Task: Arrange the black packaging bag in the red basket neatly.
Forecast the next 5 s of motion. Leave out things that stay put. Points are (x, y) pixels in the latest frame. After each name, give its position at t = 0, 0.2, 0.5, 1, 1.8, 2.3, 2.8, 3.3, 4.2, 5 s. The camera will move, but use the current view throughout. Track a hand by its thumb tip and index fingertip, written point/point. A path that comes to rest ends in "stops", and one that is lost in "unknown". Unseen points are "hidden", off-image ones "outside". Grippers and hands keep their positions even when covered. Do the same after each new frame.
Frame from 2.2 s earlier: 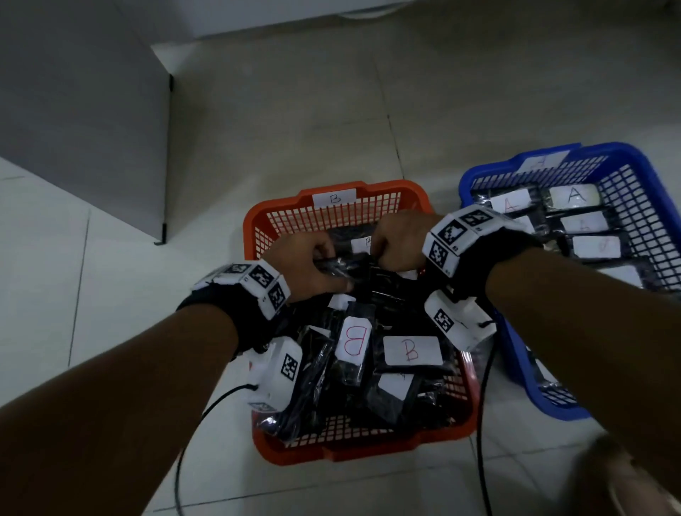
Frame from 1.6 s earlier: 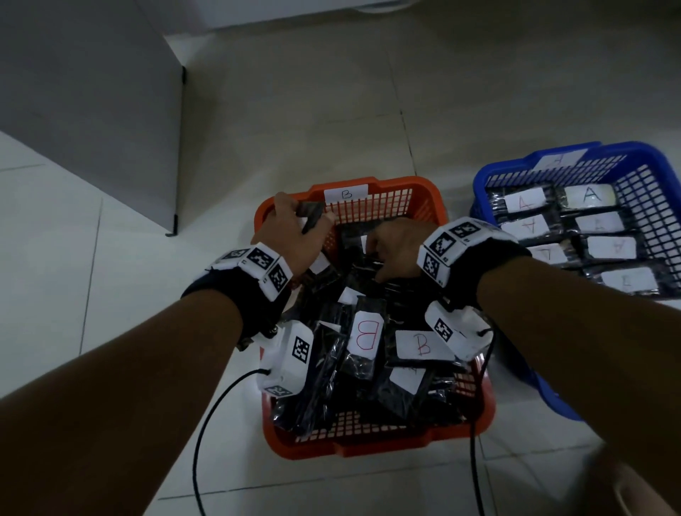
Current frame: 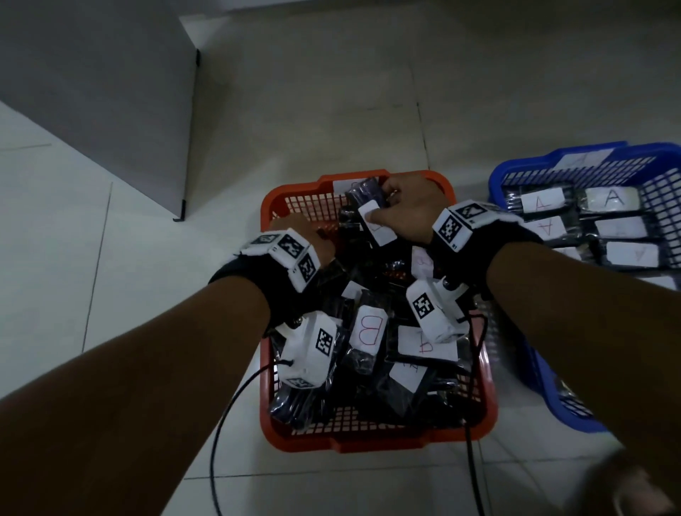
black bag with red B label: hidden (327, 247) (319, 227) (323, 234) (337, 211) (290, 240) (294, 261) (299, 253) stops
black bag with white label: (373, 217) (380, 221) (379, 221) (384, 223) (359, 255) stops
black bag with bold red B label: (368, 331) (368, 331) (368, 331) (368, 331) (368, 331) (368, 331) (368, 331) (368, 331) (368, 331) (392, 260)
right hand: (363, 213)/(372, 205) (374, 216)/(387, 220) (375, 214)/(381, 217) (378, 215)/(391, 208) (342, 189)/(342, 175) (304, 226)/(299, 212) (300, 253)/(311, 233) (346, 267)/(340, 240) (403, 313)/(407, 304) (404, 250)/(393, 232)

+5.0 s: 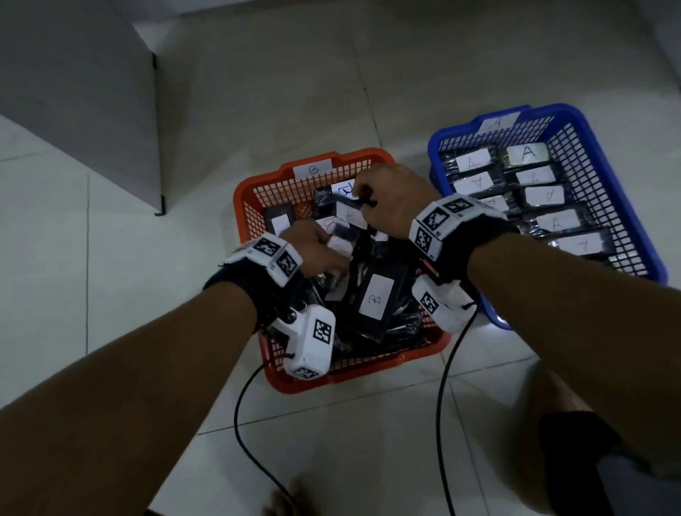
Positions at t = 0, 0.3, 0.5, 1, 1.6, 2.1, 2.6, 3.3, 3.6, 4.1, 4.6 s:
black bag with thin B label: (377, 297) (374, 299) (374, 300) (340, 228) (349, 207) hidden hidden hidden hidden hidden hidden
long glossy black bag: (315, 321) (315, 321) (315, 321) (323, 301) hidden hidden hidden hidden hidden hidden hidden
left hand: (350, 263)/(335, 262) (324, 240)/(310, 216) (341, 285)/(332, 263) (320, 289)/(311, 254) (319, 213)/(310, 204) (357, 298)/(334, 285) (301, 243)/(310, 229) (317, 301)/(295, 284) (314, 234)/(300, 218) (319, 270)/(314, 262) (323, 327)/(319, 308)
right hand: (362, 209)/(353, 196) (377, 296)/(355, 267) (374, 295)/(363, 277) (352, 215)/(351, 210) (365, 287)/(371, 264) (352, 215)/(344, 204) (359, 296)/(343, 266) (341, 236)/(339, 212) (339, 301)/(342, 285) (344, 237)/(344, 234) (355, 204)/(353, 180)

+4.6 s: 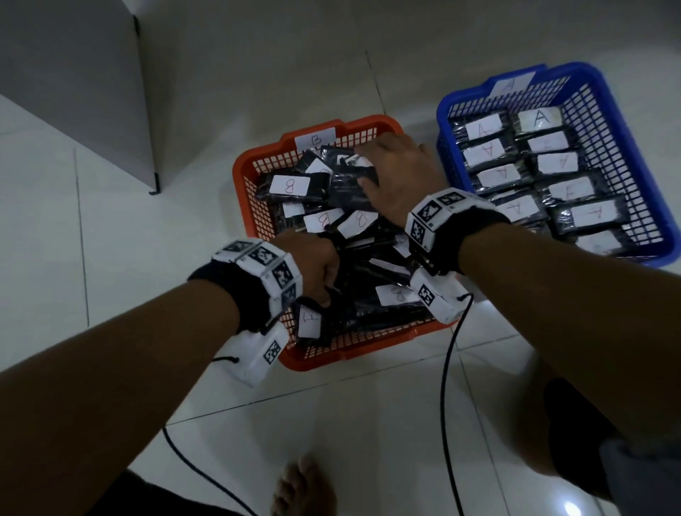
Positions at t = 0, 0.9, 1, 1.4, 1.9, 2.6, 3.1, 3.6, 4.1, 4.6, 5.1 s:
black bag with small blue B label: hidden hidden hidden hidden hidden hidden (383, 268) (377, 248) (306, 195) (291, 206) (291, 206)
black bag with red B label: (395, 296) (395, 296) (395, 296) (395, 296) (400, 314) (404, 312) (403, 215) (361, 166) (352, 171) (345, 174) (353, 181)
left hand: (332, 304)/(327, 285) (371, 313)/(357, 288) (376, 317)/(362, 280) (306, 231)/(294, 220) (347, 278)/(347, 268) (357, 256)/(359, 258) (397, 287)/(382, 264) (361, 270)/(352, 249) (293, 219)/(283, 176) (314, 323)/(327, 291) (333, 302)/(329, 284)
right hand: (362, 176)/(359, 150) (366, 187)/(363, 172) (363, 191)/(358, 171) (362, 181)/(345, 169) (383, 309)/(385, 292) (395, 314)/(391, 290) (398, 219)/(407, 206) (368, 171)/(366, 160) (336, 184)/(333, 182) (354, 280)/(356, 282) (371, 164)/(371, 147)

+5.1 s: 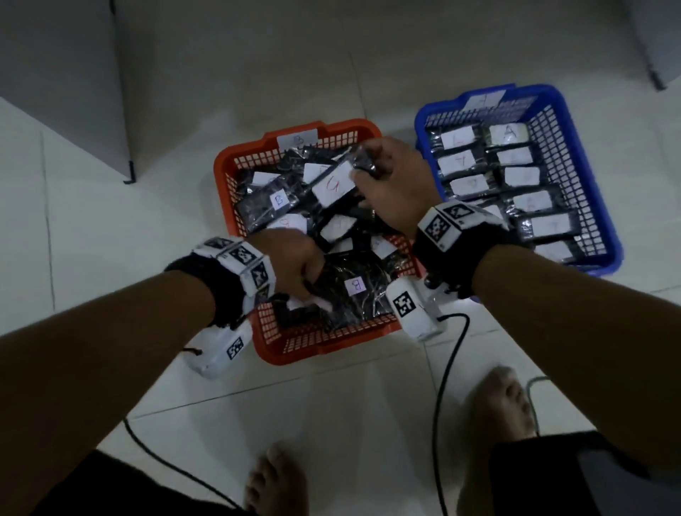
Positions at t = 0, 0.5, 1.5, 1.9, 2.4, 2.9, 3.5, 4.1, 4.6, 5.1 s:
large black bag with small blue B label: (356, 290) (356, 290) (356, 290) (356, 290) (356, 290) (356, 290) (356, 290) (345, 316) (334, 284) (331, 298)
black bag with red B label: (334, 184) (323, 158) (335, 154) stops
black bag with large red B label: hidden (289, 189) (323, 182) (323, 182) (328, 178) (327, 173) (352, 191) stops
black bag with red B label: hidden hidden hidden hidden (279, 234) (284, 210) (283, 196) (265, 183) stops
left hand: (310, 300)/(307, 283) (287, 191)/(275, 181) (296, 289)/(271, 265) (298, 270)/(262, 248) (294, 237)/(280, 226) (285, 171)/(253, 149) (257, 167)/(247, 183) (262, 289)/(249, 284) (258, 287)/(245, 285) (256, 286)/(244, 286)
right hand: (352, 170)/(353, 154) (340, 165)/(345, 149) (372, 243)/(363, 240) (350, 228)/(356, 224) (337, 164)/(326, 156) (341, 215)/(326, 202) (327, 216)/(313, 196) (341, 322)/(322, 313) (309, 281)/(301, 261) (352, 307)/(328, 286)

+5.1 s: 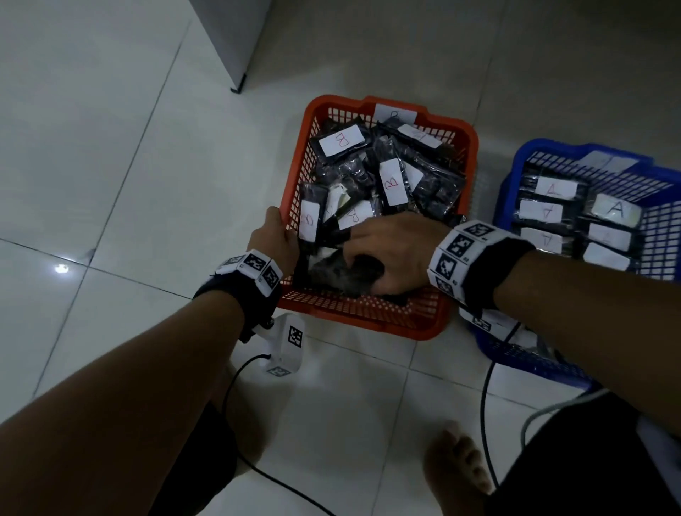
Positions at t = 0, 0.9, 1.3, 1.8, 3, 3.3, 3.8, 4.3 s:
large black bag with small blue B label: (349, 272) (370, 266) (393, 246) (401, 235) (400, 272) (400, 269) (396, 261) (389, 266)
left hand: (291, 229)/(281, 225) (307, 220)/(297, 193) (367, 280)/(355, 269) (364, 285)/(353, 255) (334, 242)/(334, 228) (328, 219)/(322, 203) (339, 203)/(334, 197) (345, 210)/(329, 222)
right hand: (363, 290)/(352, 261) (382, 213)/(366, 237) (426, 219)/(398, 219) (421, 217)/(414, 211) (401, 246)/(401, 238) (400, 249)/(379, 211) (403, 238)/(391, 214) (401, 240)/(398, 225)

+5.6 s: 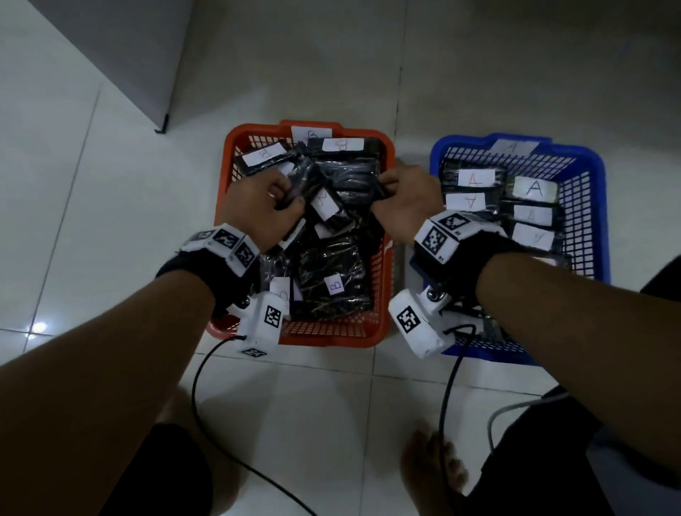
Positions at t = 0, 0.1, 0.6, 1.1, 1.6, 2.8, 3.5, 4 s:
large black bag with small blue B label: (334, 279) (334, 279) (334, 279) (334, 282) (402, 241) (362, 256) (353, 260) (337, 256)
left hand: (300, 201)/(293, 196) (282, 194)/(274, 190) (329, 212)/(325, 198) (321, 226)/(331, 218) (358, 257)/(365, 202) (320, 248)/(320, 231) (312, 220)/(315, 196) (308, 217)/(311, 195)
right hand: (374, 198)/(373, 176) (370, 178)/(364, 160) (361, 164)/(367, 161) (342, 254)/(341, 221) (403, 208)/(408, 213) (370, 240)/(380, 230) (360, 232)/(361, 225) (352, 238)/(337, 225)

